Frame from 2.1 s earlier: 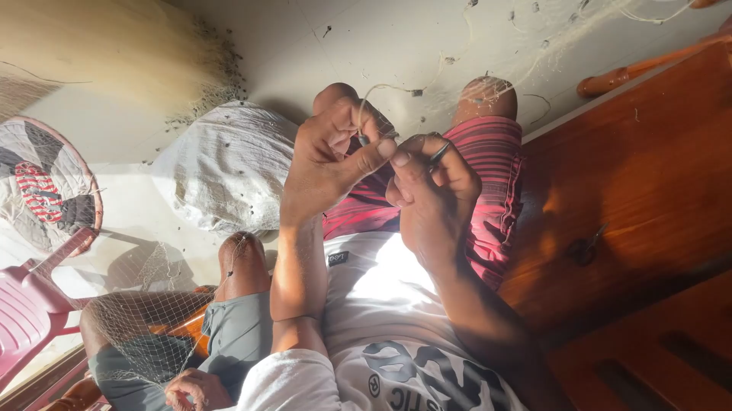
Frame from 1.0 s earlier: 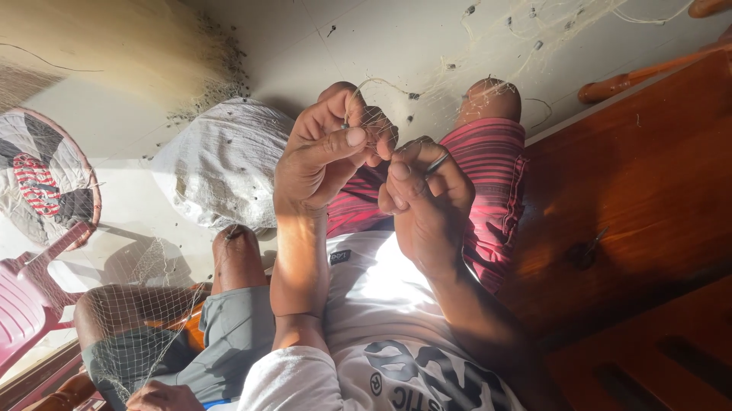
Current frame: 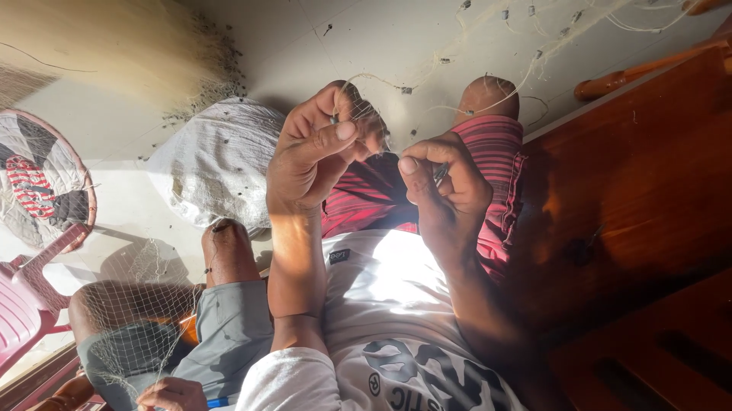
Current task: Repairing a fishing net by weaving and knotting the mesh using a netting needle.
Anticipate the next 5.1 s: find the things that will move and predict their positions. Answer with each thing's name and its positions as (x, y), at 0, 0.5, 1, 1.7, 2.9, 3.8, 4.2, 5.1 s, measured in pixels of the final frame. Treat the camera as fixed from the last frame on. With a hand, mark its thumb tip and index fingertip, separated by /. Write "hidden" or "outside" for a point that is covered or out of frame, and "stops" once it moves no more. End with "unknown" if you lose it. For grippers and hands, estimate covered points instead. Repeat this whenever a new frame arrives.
pale fishing net with small weights: (475, 63) (472, 67) (471, 69) (463, 76) (467, 78) (472, 60) (468, 55) (478, 63)
slim metal netting needle: (440, 174) (445, 173) (450, 184) hidden hidden (460, 198) hidden hidden
left hand: (354, 127)/(349, 127) (356, 123)/(352, 129) (352, 122)/(346, 124) (367, 127)/(360, 132) (379, 147)/(369, 137) (365, 108)/(351, 105) (378, 122)/(365, 110) (383, 145)/(350, 123)
right hand: (403, 156)/(402, 156) (410, 156)/(408, 156) (416, 168)/(414, 168) (413, 192)/(413, 188) (399, 192)/(395, 187) (458, 210)/(449, 192) (457, 222)/(455, 203) (469, 216)/(462, 217)

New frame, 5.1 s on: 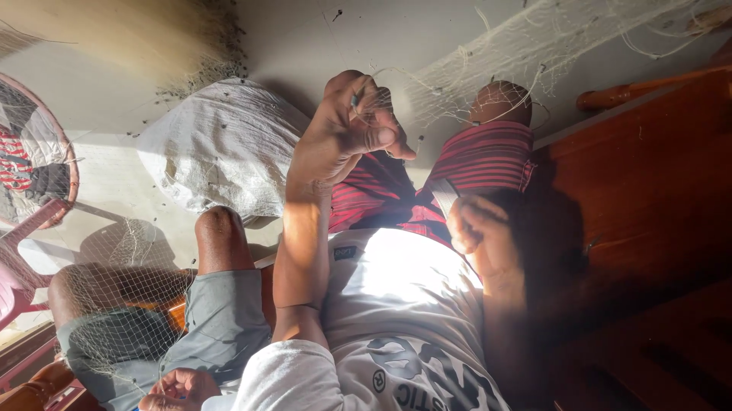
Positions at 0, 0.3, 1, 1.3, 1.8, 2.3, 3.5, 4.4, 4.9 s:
pale fishing net with small weights: (492, 59) (497, 53) (499, 55) (497, 62) (493, 62) (511, 63) (500, 41) (518, 42) (509, 51)
slim metal netting needle: hidden hidden (447, 215) (449, 213) (452, 210) (516, 221) (480, 189) (409, 132) (386, 163)
left hand: (390, 138)/(357, 114) (385, 132)/(353, 110) (393, 133)/(362, 133) (397, 142)/(366, 135) (391, 138)/(361, 135) (392, 114)/(365, 111) (377, 100)/(379, 97) (394, 124)/(391, 129) (390, 122)/(386, 125)
right hand: (467, 215)/(460, 215) (457, 218)/(449, 208) (447, 219)/(446, 214) (444, 215)/(449, 224) (462, 195)/(451, 214) (527, 225)/(513, 211) (471, 197)/(473, 175) (431, 120)/(411, 141) (371, 179)/(349, 189)

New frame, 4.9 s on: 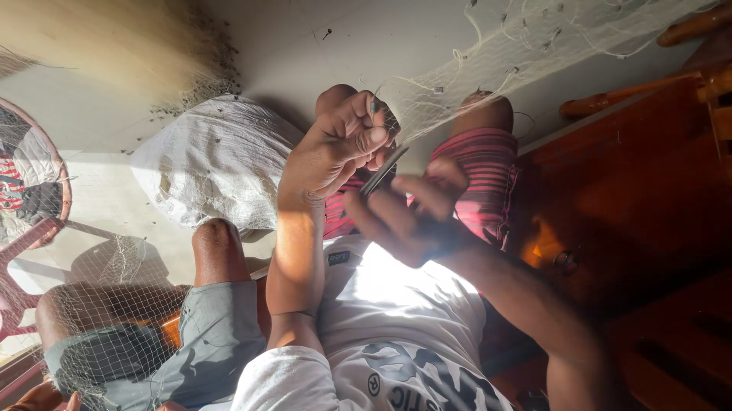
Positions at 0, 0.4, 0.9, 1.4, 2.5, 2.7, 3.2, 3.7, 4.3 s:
pale fishing net with small weights: (498, 66) (497, 61) (508, 67) (500, 55) (497, 75) (500, 77) (504, 80) (503, 73) (509, 75)
slim metal netting needle: (383, 171) (321, 281) (433, 145) hidden (418, 231) hidden hidden hidden hidden
left hand: (386, 133)/(382, 135) (387, 133)/(376, 123) (403, 156)/(374, 140) (395, 128)/(370, 134) (396, 157)/(374, 142) (398, 164)/(381, 149) (403, 165)/(388, 150) (399, 162)/(379, 145) (397, 162)/(375, 144)
right hand: (368, 187)/(348, 197) (329, 284)/(310, 273) (439, 149)/(431, 139) (390, 208)/(379, 197) (397, 223)/(396, 217) (390, 229)/(383, 221) (384, 222)/(378, 212) (394, 242)/(392, 232) (410, 258)/(403, 249)

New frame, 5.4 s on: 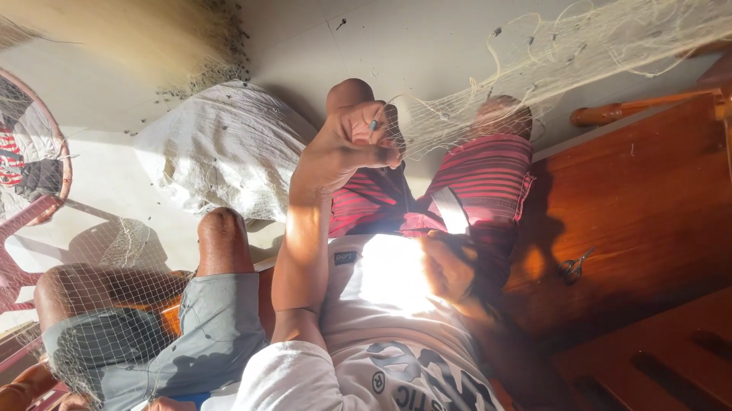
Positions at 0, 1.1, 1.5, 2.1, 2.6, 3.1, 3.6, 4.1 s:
pale fishing net with small weights: (520, 82) (523, 72) (531, 75) (556, 84) (528, 76) (556, 44) (571, 48) (526, 68)
slim metal netting needle: hidden hidden hidden (328, 183) (327, 170) (327, 93) (349, 94) (511, 172)
left hand: (403, 159)/(374, 149) (410, 144)/(374, 136) (425, 157)/(402, 142) (429, 150)/(407, 132) (372, 143)/(357, 132) (386, 131)/(369, 117) (407, 138)/(390, 123) (411, 147)/(387, 129)
right hand: (427, 248)/(418, 245) (436, 243)/(431, 235) (382, 237)/(354, 225) (323, 188)/(343, 167) (324, 173)/(346, 168) (358, 112)/(363, 119) (376, 112)/(400, 122) (506, 179)/(504, 149)

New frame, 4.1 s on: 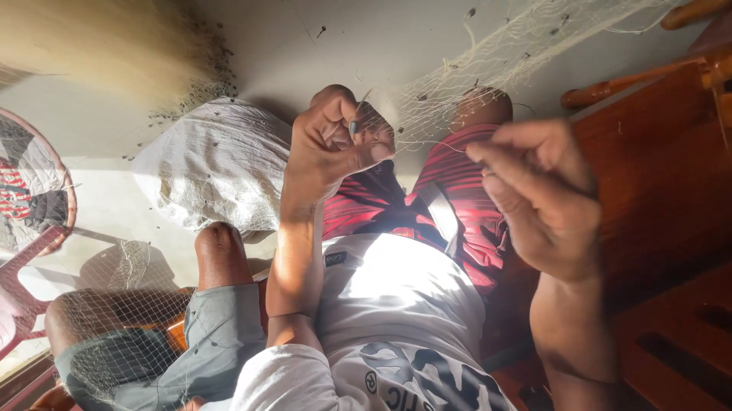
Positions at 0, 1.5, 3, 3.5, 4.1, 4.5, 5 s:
pale fishing net with small weights: (492, 66) (507, 85) (520, 100) (515, 91) (499, 86) (483, 76) (480, 75)
slim metal netting needle: (485, 170) (508, 268) hidden hidden (464, 166) (477, 164) (478, 157)
left hand: (389, 152)/(362, 136) (402, 170)/(382, 155) (400, 181)/(386, 164) (406, 175)/(389, 164) (374, 152)/(378, 142) (390, 144)/(377, 137) (391, 132)/(369, 129)
right hand: (481, 177)/(475, 148) (500, 277)/(520, 262) (392, 182)/(394, 161) (480, 225)/(479, 212) (437, 143)/(438, 145) (444, 139)/(443, 140) (445, 134)/(444, 138)

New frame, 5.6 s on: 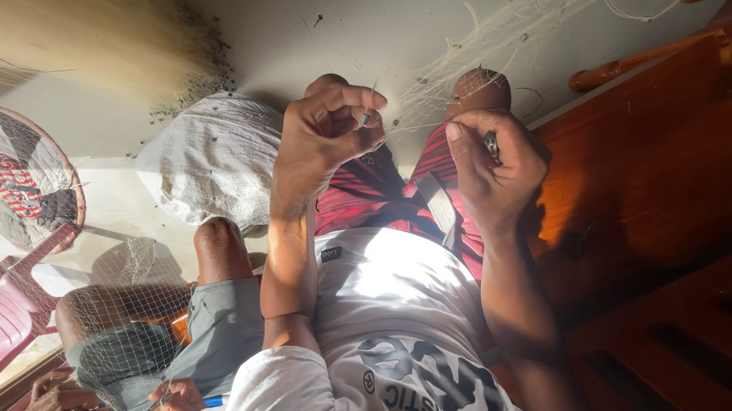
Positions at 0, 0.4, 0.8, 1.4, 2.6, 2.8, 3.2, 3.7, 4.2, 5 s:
pale fishing net with small weights: (480, 63) (489, 68) (492, 74) (516, 87) (511, 96) (515, 96) (526, 103) (530, 110) (528, 104) (530, 117)
slim metal netting needle: (492, 146) (502, 151) (502, 155) (445, 195) (462, 229) (469, 240) (482, 265) (504, 247) (525, 229) (548, 260)
left hand: (380, 132)/(375, 105) (388, 144)/(388, 135) (384, 155)/(390, 151) (395, 174)/(394, 177) (393, 184)/(389, 185) (392, 176)/(388, 193) (392, 186)/(396, 186) (398, 187)/(393, 189) (390, 180)/(392, 195) (404, 187)/(386, 197)
right hand: (450, 120)/(454, 130) (464, 128)/(466, 133) (467, 135)/(470, 137) (407, 181)/(410, 171) (430, 226)/(429, 218) (439, 263)/(433, 255) (462, 272)/(451, 257) (462, 290)/(456, 272) (496, 238)/(483, 229) (521, 264)/(503, 256)

